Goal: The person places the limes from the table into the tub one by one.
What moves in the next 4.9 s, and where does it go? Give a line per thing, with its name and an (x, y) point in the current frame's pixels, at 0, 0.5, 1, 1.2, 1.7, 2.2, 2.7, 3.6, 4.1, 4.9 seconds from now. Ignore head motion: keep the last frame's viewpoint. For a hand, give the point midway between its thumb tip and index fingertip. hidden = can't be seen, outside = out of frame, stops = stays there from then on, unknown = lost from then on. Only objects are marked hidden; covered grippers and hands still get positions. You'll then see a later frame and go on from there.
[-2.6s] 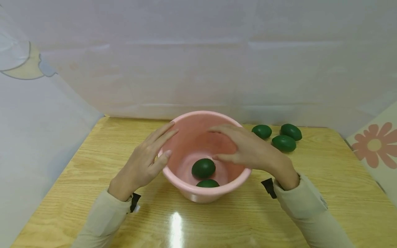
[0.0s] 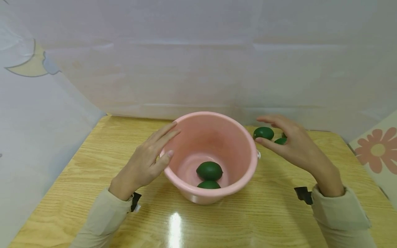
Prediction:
right hand: (262, 133) (267, 135) (273, 137) (273, 137) (277, 138) (277, 139) (279, 142) (283, 146) (284, 146) (284, 149)

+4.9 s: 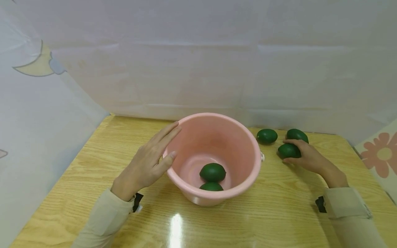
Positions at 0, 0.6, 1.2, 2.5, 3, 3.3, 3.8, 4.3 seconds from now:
green lime: (289, 152) (290, 149) (290, 149) (287, 147) (286, 146) (286, 146) (284, 142) (280, 140)
right hand: (288, 151) (289, 149) (289, 149) (286, 147) (284, 146) (283, 146) (281, 144) (278, 142)

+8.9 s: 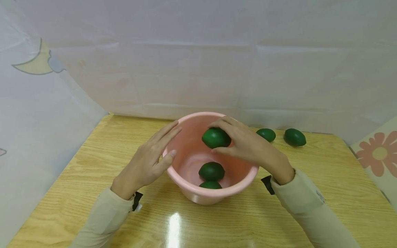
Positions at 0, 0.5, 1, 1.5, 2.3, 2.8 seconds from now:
green lime: (216, 138) (215, 142) (216, 145) (187, 175) stops
right hand: (214, 141) (214, 144) (215, 147) (215, 144) (214, 140) (221, 132)

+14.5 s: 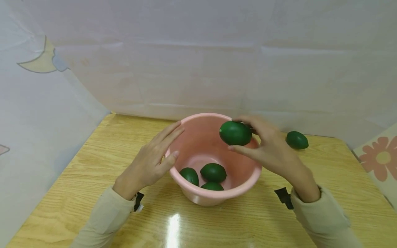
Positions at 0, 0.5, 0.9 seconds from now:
green lime: (236, 134) (227, 139) (221, 141)
right hand: (236, 137) (226, 143) (220, 144)

